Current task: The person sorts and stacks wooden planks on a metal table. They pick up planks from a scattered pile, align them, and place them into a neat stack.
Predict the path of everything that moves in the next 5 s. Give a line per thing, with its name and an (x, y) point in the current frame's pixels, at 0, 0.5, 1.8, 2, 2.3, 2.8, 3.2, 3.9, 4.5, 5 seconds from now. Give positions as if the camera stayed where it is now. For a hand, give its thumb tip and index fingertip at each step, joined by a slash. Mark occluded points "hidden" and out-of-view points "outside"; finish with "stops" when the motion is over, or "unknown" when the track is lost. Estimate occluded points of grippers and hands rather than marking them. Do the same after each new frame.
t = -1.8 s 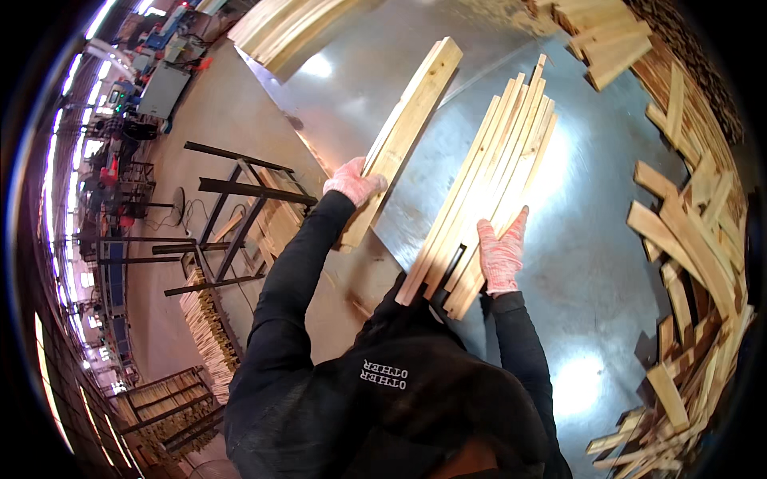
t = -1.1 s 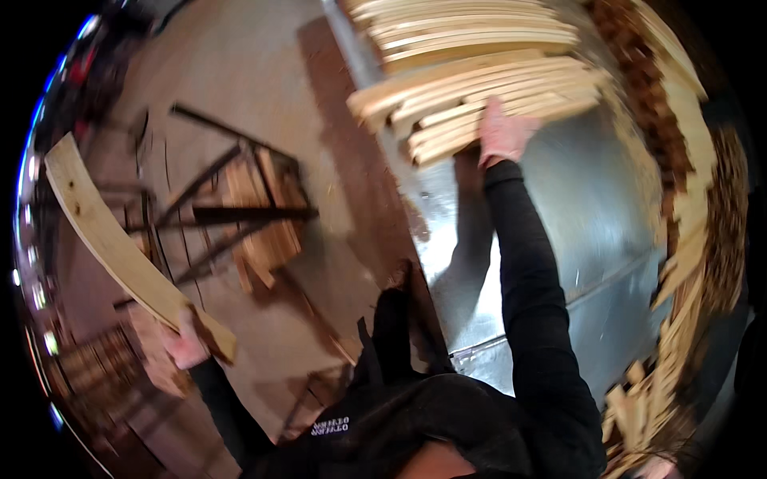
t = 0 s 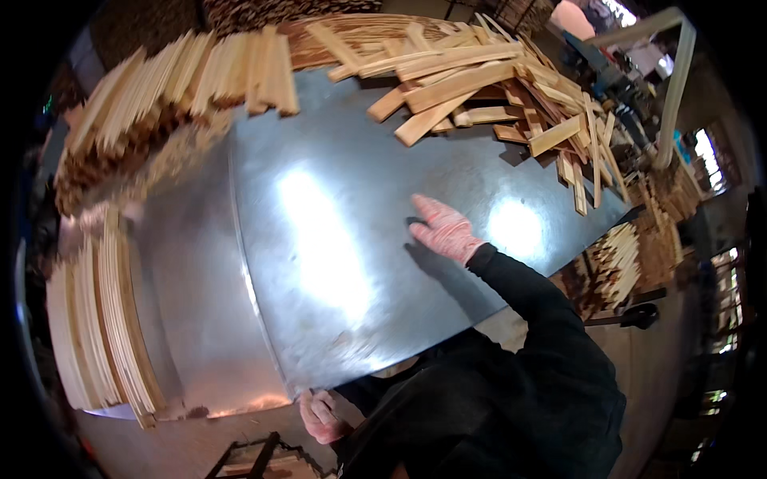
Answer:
stack of curved knotty planks: hidden (437, 92) (427, 232) (436, 233) (442, 246) (404, 242) (415, 230) (417, 212) (386, 225) (355, 231)
wide wooden planks: hidden hidden (504, 182) (504, 182) (504, 182) (504, 182) (504, 182) (504, 182) (504, 182) (527, 188)
left hand: (322, 389)/(315, 379) (421, 97)/(403, 88) (455, 216)/(435, 212) (453, 225)/(451, 224) (470, 258)/(483, 251) (426, 249)/(415, 250) (460, 248)/(447, 244) (451, 240)/(417, 242) (441, 250)/(429, 249) (409, 281)/(364, 277)
right hand: (414, 213)/(416, 188) (452, 110)/(452, 104) (512, 227)/(518, 196) (505, 211)/(496, 184) (462, 224)/(460, 184) (496, 208)/(484, 189) (459, 230)/(456, 198) (489, 238)/(465, 242) (481, 231)/(482, 202) (542, 207)/(518, 191)

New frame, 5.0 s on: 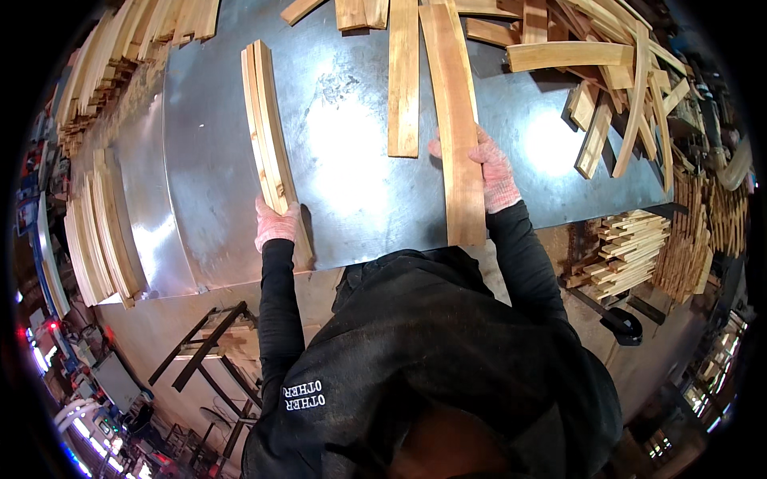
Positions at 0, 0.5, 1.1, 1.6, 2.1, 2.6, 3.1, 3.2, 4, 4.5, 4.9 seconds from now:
stack of curved knotty planks: (273, 144) (262, 118) stops
wide wooden planks: (458, 120) (375, 70) outside outside outside outside hidden hidden hidden hidden hidden
curved wooden plank: hidden (398, 15) (405, 37) (422, 58) outside (436, 100) stops
curved pale plank: hidden hidden outside outside outside outside outside outside outside (390, 25) outside
tan wooden plank: hidden hidden outside outside outside outside outside outside outside (318, 56) (300, 69)
light wooden plank: hidden hidden hidden hidden hidden hidden hidden hidden outside (379, 30) (310, 35)
left hand: (296, 206)/(257, 197) (389, 184)/(396, 186) (231, 59)/(223, 62) (213, 13)/(192, 28) outside (259, 55)/(312, 36) (211, 43)/(216, 35) (201, 19)/(189, 27) (359, 4)/(321, 9) (340, 106)/(291, 92) (326, 108)/(335, 101)
right hand: (471, 154)/(452, 120) (403, 115)/(397, 85) (380, 145)/(414, 108) (389, 152)/(422, 113) (394, 58)/(417, 27) (361, 7)/outside (345, 13)/outside (349, 17)/outside (443, 25)/(387, 30) (399, 44)/(378, 49) (403, 39)/(407, 15)

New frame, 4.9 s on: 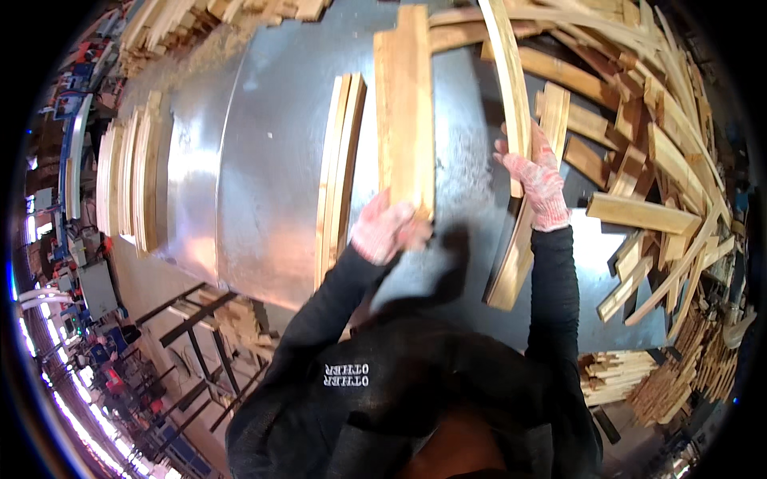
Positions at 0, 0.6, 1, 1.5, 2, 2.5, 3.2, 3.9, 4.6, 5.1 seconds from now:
stack of curved knotty planks: (338, 174) (338, 174) (338, 174) (325, 209) (306, 187) (290, 186) (291, 180) (295, 206) stops
curved pale plank: (509, 84) (477, 42) (410, 98) (337, 202) (319, 185) (299, 181) (301, 177) (295, 218) (295, 218) hidden
tan wooden plank: (388, 120) (397, 145) (397, 145) (397, 145) (401, 119) (314, 183) (313, 179) (310, 216) (310, 216) hidden
light wooden plank: (415, 108) (322, 1) hidden hidden hidden hidden hidden hidden hidden hidden
flat wooden plank: hidden hidden hidden hidden hidden (389, 19) (382, 97) (362, 154) (377, 182) (304, 39)
reddish streaked plank: hidden hidden hidden hidden hidden hidden (444, 171) (486, 176) (406, 170) (314, 35)
left hand: (406, 207)/(415, 194) (318, 37)/(325, 30) (409, 238)/(395, 195) (340, 267)/(302, 252) (320, 275)/(274, 254) (309, 270)/(261, 253) (306, 261)/(259, 245) (385, 179)/(382, 161) (402, 254)/(416, 239) (318, 101)/(320, 101)
right hand: (506, 155)/(519, 119) (489, 143)/(503, 115) (403, 153)/(422, 115) (336, 308)/(352, 266) (405, 189)/(439, 161) (345, 186)/(337, 135) (435, 154)/(457, 107) (520, 166)/(472, 150) (413, 158)/(427, 151) (473, 147)/(480, 134)

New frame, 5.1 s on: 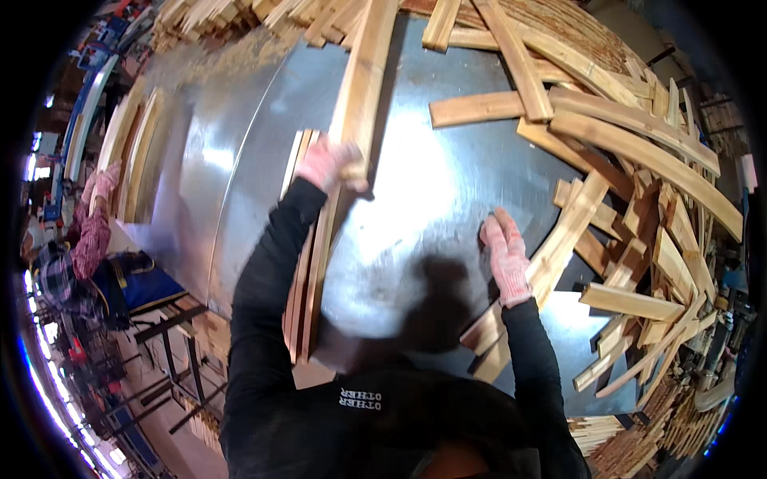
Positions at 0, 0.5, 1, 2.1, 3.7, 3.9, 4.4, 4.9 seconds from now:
pale wooden plank: (557, 251) (557, 251) (557, 251) (557, 251) (557, 251) (557, 251) (509, 279) (480, 269)
flat wooden plank: (360, 84) (364, 4) (371, 9) hidden hidden hidden hidden hidden
reddish streaked plank: (374, 86) (373, 6) (377, 12) hidden hidden hidden hidden hidden
reddish wooden plank: (513, 54) (499, 34) (487, 79) (445, 195) stops
long yellowish planks: hidden (641, 164) (641, 164) (512, 213) (384, 301) (378, 307) (334, 244) (337, 292)
curved wooden plank: hidden hidden hidden (578, 242) (515, 293) (512, 241) (509, 256) (452, 302)
left hand: (352, 149)/(352, 147) (348, 56)/(323, 47) (475, 131)/(469, 136) (407, 262)/(390, 223) (384, 349)/(390, 332) (377, 355)/(380, 334) (336, 338)/(307, 320) (428, 375)/(436, 347)
right hand: (490, 225)/(498, 211) (503, 95)/(531, 78) (501, 148)/(525, 130) (510, 287)/(555, 286) (398, 304)/(429, 278) (512, 317)/(554, 298) (487, 324)/(522, 305) (469, 313)/(463, 291)

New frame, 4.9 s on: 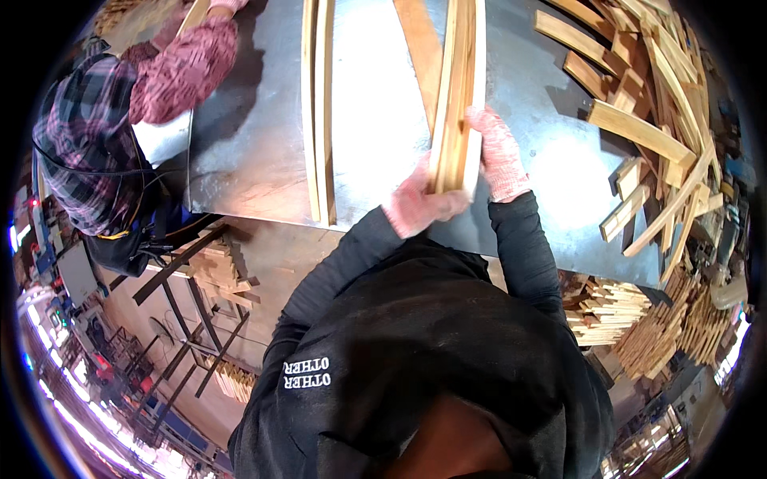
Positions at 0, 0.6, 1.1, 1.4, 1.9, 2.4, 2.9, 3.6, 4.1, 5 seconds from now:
pale wooden plank: (475, 96) (441, 60) (413, 83) (363, 99) (354, 98) (372, 81) (428, 76) (446, 62) (403, 8) (360, 117)
reddish wooden plank: (419, 54) (417, 60) (404, 94) (351, 111) (354, 115) (365, 93) (419, 87) (429, 76) (391, 37) (360, 123)
long yellowish planks: (318, 108) (318, 108) (303, 98) (306, 95) (297, 113) (339, 94) (349, 90) (310, 39) outside hidden
curved wooden plank: (451, 96) (343, 77) (324, 92) (317, 91) (295, 112) (303, 86) (408, 73) (437, 67) (411, 37) hidden
left hand: (443, 190)/(445, 159) (346, 180)/(347, 158) (309, 198)/(287, 182) (326, 199)/(283, 175) (298, 206)/(319, 166) (336, 186)/(304, 159) (416, 197)/(391, 158) (318, 165)/(291, 154) (256, 54)/(230, 56) (377, 160)/(354, 122)
right hand: (473, 113)/(461, 102) (436, 157)/(467, 110) (410, 164)/(428, 119) (365, 178)/(363, 145) (391, 154)/(364, 142) (382, 149)/(383, 133) (413, 134)/(425, 121) (422, 146)/(432, 128) (389, 124)/(406, 106) (625, 122)/(626, 109)

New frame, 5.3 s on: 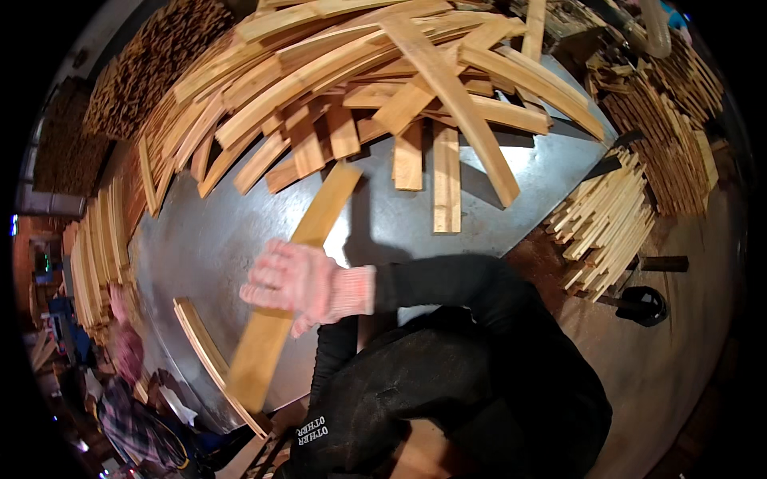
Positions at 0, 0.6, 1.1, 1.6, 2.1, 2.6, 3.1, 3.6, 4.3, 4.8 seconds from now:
golden wooden plank: (294, 281) (351, 265) (394, 255) (383, 292) (360, 306) (344, 314) (256, 344) (208, 325) (121, 255) hidden
light wooden plank: (461, 102) (520, 79) (429, 79) (345, 193) (340, 302) (336, 314) (253, 346) (206, 324) (121, 252) hidden
pair of curved planks: hidden hidden hidden (446, 124) (347, 222) (332, 221) (319, 224) (279, 251) (223, 266) (221, 287)
left hand: (303, 265)/(295, 250) (340, 259)/(336, 254) (395, 247)/(389, 249) (379, 282)/(376, 282) (350, 303)/(354, 290) (331, 305)/(324, 302) (319, 358)/(303, 370) (263, 352)/(269, 358) (134, 267)/(130, 277) (234, 298)/(237, 285)
right hand: (291, 240)/(281, 212) (546, 108)/(540, 76) (475, 80)/(452, 47) (388, 188)/(360, 156) (379, 283)/(359, 249) (408, 236)/(379, 192) (407, 233)/(384, 193) (361, 256)/(338, 220) (276, 291)/(258, 262) (241, 302)/(245, 283)

